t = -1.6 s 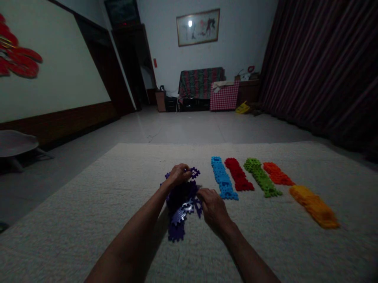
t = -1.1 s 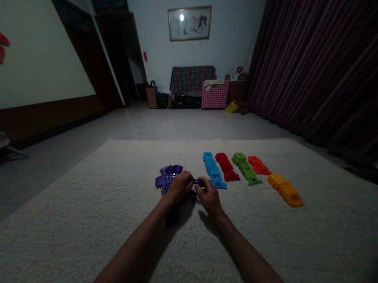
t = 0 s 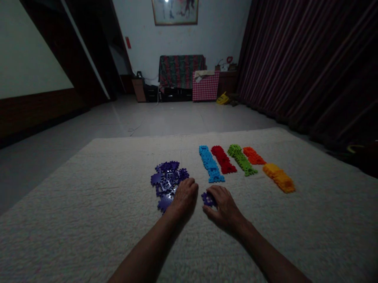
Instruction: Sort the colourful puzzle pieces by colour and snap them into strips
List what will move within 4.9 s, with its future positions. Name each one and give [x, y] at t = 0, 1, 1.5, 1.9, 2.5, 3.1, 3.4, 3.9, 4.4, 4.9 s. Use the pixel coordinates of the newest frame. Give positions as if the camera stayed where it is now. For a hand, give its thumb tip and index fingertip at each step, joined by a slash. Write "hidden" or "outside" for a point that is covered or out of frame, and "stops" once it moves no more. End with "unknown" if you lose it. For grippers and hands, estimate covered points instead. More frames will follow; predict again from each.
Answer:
purple window puzzle piece: [208, 199] [203, 196] [199, 192] [188, 153] [186, 153] [186, 153] [186, 153] [186, 153] hidden hidden
solid purple puzzle piece: hidden hidden hidden hidden [172, 165] [172, 166] [173, 164] [183, 161] [184, 158] [189, 152]
left hand: [197, 190]/[198, 192] [182, 180]/[187, 176] [158, 161]/[160, 159] stops
right hand: [207, 207]/[206, 192] [207, 203]/[202, 190] [204, 199]/[201, 185] [189, 157]/[190, 152] [178, 160]/[178, 156] [176, 164]/[176, 162] [177, 160]/[177, 161] [190, 162]/[187, 160] [189, 161]/[184, 156] [195, 155]/[189, 150]

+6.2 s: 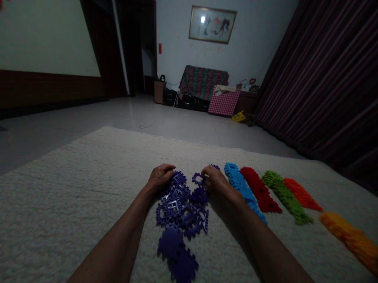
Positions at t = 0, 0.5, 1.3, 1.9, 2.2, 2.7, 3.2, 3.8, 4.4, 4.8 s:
purple open-frame puzzle piece: [198, 178] [200, 177] [197, 173] [194, 170] [197, 180] [196, 182] [197, 182] [214, 166] stops
right hand: [206, 179]/[200, 176] [201, 178]/[200, 171] [206, 171]/[201, 162] [200, 173]/[196, 171] [206, 184]/[196, 175] [204, 185]/[192, 180] [204, 187]/[193, 180] [219, 172]/[211, 162] [207, 191]/[201, 185] [203, 195]/[199, 193]

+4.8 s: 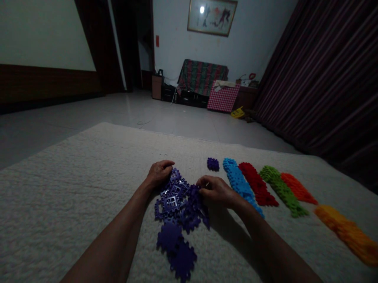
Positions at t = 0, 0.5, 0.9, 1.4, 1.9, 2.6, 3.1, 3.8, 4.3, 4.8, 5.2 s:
purple cut-out puzzle piece: [196, 190] [205, 184] [208, 173] [212, 161] [213, 162] [213, 162] [213, 162] [213, 162] [213, 162] [213, 162] hidden
solid purple puzzle piece: hidden [196, 193] [196, 193] [196, 193] [196, 193] [198, 196] [199, 196] [211, 183] [211, 182] [213, 173] [213, 160]
left hand: [170, 168]/[175, 164] [171, 168]/[175, 164] [171, 167]/[175, 164] [171, 168]/[175, 164] [170, 167]/[173, 164] [167, 187]/[169, 179] [177, 183]/[177, 172] [177, 181]/[178, 174] stops
right hand: [202, 190]/[197, 188] [215, 189]/[207, 183] unknown

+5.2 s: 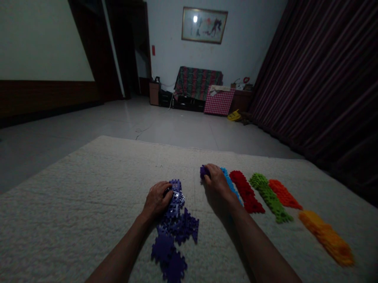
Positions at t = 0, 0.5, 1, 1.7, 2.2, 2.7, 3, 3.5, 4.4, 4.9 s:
purple window puzzle piece: [169, 212] [169, 212] [183, 200] [193, 189] [195, 192] [198, 195] [204, 180] [205, 178] [206, 182] hidden
purple arch cut-out puzzle piece: hidden hidden hidden [177, 217] [177, 217] [177, 217] [177, 217] [177, 217] [177, 217] [191, 187]
left hand: [171, 191]/[173, 186] [169, 188]/[171, 182] [176, 196]/[181, 185] [176, 197]/[182, 187] [176, 197]/[181, 188] [176, 196]/[181, 189] [176, 197]/[181, 189] [176, 197]/[181, 189] [167, 187]/[174, 183] [171, 191]/[176, 187]
right hand: [206, 176]/[201, 168] [203, 183]/[197, 176] [191, 195]/[186, 182] [196, 194]/[194, 187] [198, 198]/[193, 187] [202, 200]/[192, 189] [202, 185]/[202, 174] [204, 182]/[205, 173] [184, 200]/[185, 195] [197, 187]/[194, 188]

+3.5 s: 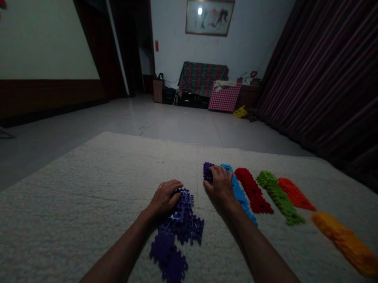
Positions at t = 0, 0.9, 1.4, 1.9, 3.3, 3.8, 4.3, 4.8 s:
purple arch cut-out puzzle piece: [179, 215] [179, 215] [193, 184] [196, 188] [208, 179] stops
purple open-frame puzzle piece: hidden hidden [185, 199] [185, 199] [185, 199] [185, 199] [187, 200] [193, 193]
left hand: [177, 193]/[183, 186] [169, 183]/[175, 179] [172, 188]/[178, 184] stops
right hand: [208, 180]/[208, 169] [186, 197]/[187, 192] [199, 184]/[197, 185] [197, 192]/[197, 184] [212, 185]/[206, 173] [207, 185]/[203, 174] [187, 200]/[186, 197] [197, 190]/[194, 189]

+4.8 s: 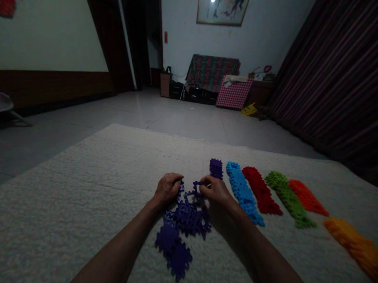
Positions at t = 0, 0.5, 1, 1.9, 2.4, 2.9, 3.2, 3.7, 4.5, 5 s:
purple open-frame puzzle piece: [199, 188] [208, 194] [212, 183] [214, 180] [216, 181] hidden hidden hidden hidden hidden
purple open-frame puzzle piece: [191, 198] [191, 198] [191, 198] [191, 198] [192, 199] [197, 185] [197, 189] [203, 185] [214, 182] [215, 185]
left hand: [178, 181]/[184, 178] [178, 181]/[184, 179] [178, 182]/[184, 179] [178, 181]/[184, 179] [178, 181]/[184, 178] [178, 181]/[184, 178] [178, 181]/[183, 178] [178, 182]/[184, 179] [178, 182]/[184, 179] [168, 176]/[173, 172]
right hand: [203, 186]/[200, 185] [216, 194]/[209, 186] [216, 190]/[210, 178] [212, 186]/[206, 175] [199, 202]/[194, 194] [206, 189]/[202, 188] [205, 196]/[198, 188] [207, 192]/[199, 178] [219, 190]/[211, 177] [200, 189]/[193, 180]

